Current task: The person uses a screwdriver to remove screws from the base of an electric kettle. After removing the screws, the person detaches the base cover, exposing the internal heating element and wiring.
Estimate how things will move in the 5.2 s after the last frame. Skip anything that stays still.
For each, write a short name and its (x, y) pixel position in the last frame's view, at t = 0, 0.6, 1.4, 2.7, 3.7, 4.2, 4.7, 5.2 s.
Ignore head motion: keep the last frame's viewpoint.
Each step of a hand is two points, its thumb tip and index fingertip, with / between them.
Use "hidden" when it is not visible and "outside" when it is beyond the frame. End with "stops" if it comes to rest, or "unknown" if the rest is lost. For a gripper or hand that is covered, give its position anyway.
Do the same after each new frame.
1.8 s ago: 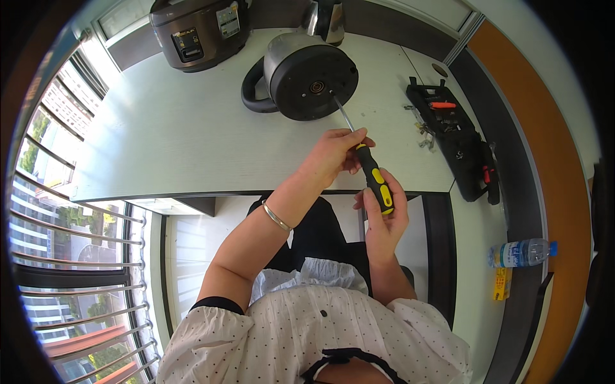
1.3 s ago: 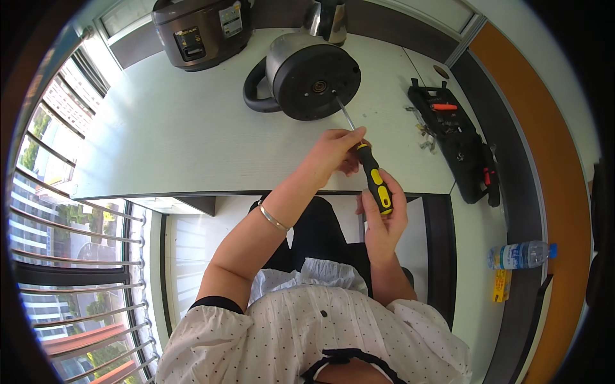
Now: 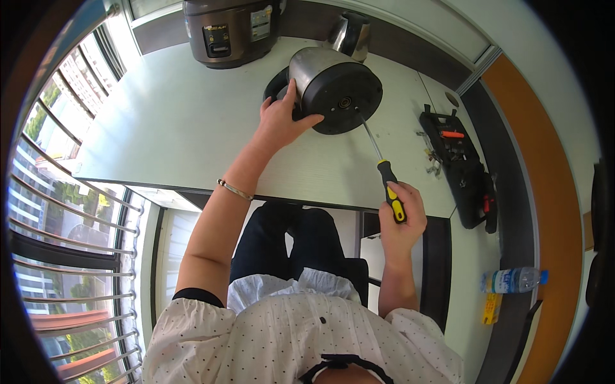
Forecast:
black and yellow screwdriver: (385, 170) (387, 172) (380, 175) (375, 176) (372, 178) (376, 178) (371, 176) (370, 175)
left hand: (320, 122)/(291, 82) (314, 121)/(290, 83) (314, 125)/(289, 83) (371, 145)/(368, 158) (364, 143)/(365, 156) unknown
right hand: (387, 202)/(392, 184) (390, 201)/(402, 180) (375, 206)/(389, 186) (375, 206)/(390, 185) (370, 215)/(391, 195) (370, 214)/(390, 194) (369, 214)/(386, 195) (371, 216)/(382, 192)

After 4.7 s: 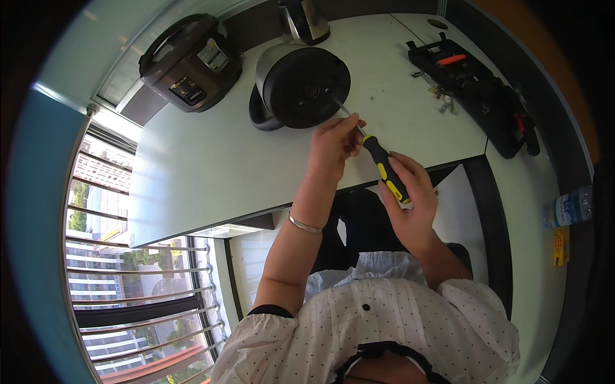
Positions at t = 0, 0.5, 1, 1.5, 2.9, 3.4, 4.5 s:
left hand: (353, 114)/(361, 125) (351, 113)/(359, 124) (351, 111)/(361, 122) (350, 111)/(362, 121) (341, 107)/(352, 114) (311, 108)/(319, 109) (354, 102)/(359, 111)
right hand: (385, 186)/(392, 161) (386, 187)/(383, 161) (390, 180)/(403, 151) (381, 184)/(399, 149) (391, 176)/(400, 147) (398, 174)/(396, 151) (390, 182)/(401, 147)

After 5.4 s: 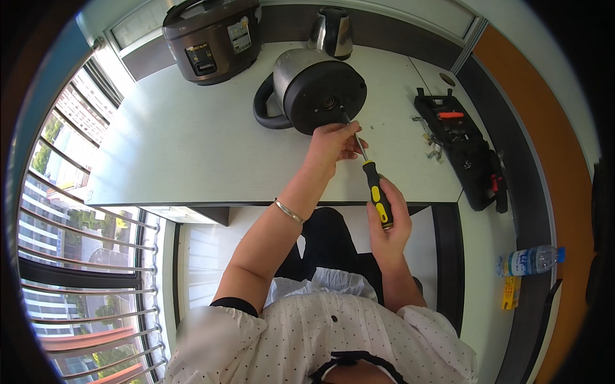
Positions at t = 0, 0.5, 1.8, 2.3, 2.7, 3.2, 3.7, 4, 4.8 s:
black and yellow screwdriver: (370, 170) (371, 174) (408, 193) (405, 193) (368, 196) (350, 179) stops
small metal screw: (342, 108) (343, 111) (363, 129) (372, 132) stops
left hand: (356, 122)/(360, 130) (353, 124)/(358, 133) (361, 132)/(359, 127) (366, 146)/(364, 143) (349, 151)/(348, 158) (330, 134)/(332, 139) (330, 132)/(333, 138) (329, 131)/(333, 136) (333, 131)/(333, 141)
right hand: (372, 205)/(383, 182) (373, 210)/(384, 187) (405, 222)/(416, 206) (402, 222)/(412, 205) (375, 230)/(385, 210) (356, 214)/(363, 194) (354, 214)/(362, 193) stops

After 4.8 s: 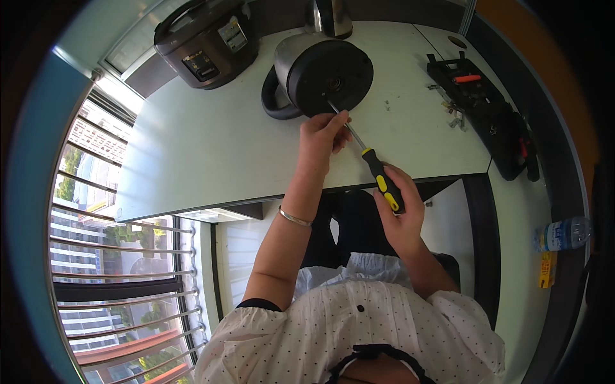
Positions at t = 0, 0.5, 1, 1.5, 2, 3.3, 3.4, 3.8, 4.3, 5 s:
black and yellow screwdriver: (371, 158) (370, 157) (371, 156) (371, 156) (368, 154) (358, 158) stops
left hand: (345, 112)/(348, 123) (346, 111)/(349, 122) (345, 110)/(348, 121) (343, 110)/(348, 121) (340, 108)/(344, 120) (334, 111)/(344, 122) stops

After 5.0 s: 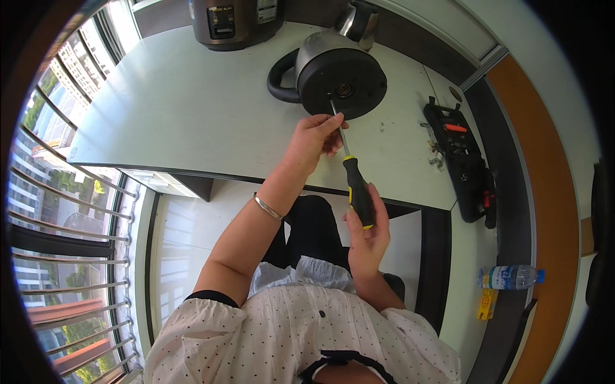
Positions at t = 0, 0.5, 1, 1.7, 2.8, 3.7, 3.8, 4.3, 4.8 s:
black and yellow screwdriver: (351, 165) (352, 164) (356, 164) (353, 162) (362, 162) (366, 162) (370, 161) (372, 161) (362, 163)
left hand: (340, 114)/(345, 129) (339, 113)/(348, 127) (343, 115)/(346, 129) (310, 99)/(287, 80) (303, 114)/(292, 87) (302, 116)/(293, 88) (305, 115)/(292, 88) (309, 108)/(291, 89) (309, 109)/(291, 90)
right hand: (350, 213)/(368, 186) (353, 211)/(358, 189) (354, 211)/(381, 180) (352, 207)/(364, 184) (365, 207)/(379, 187) (369, 207)/(390, 186) (373, 205)/(394, 185) (382, 201)/(397, 181) (369, 205)/(380, 189)

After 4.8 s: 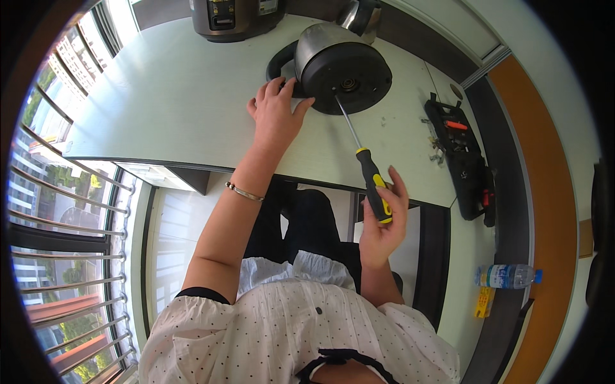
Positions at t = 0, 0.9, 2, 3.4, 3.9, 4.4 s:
right hand: (370, 200)/(382, 184) (364, 203)/(363, 191) (363, 203)/(366, 188) (360, 203)/(379, 183) stops

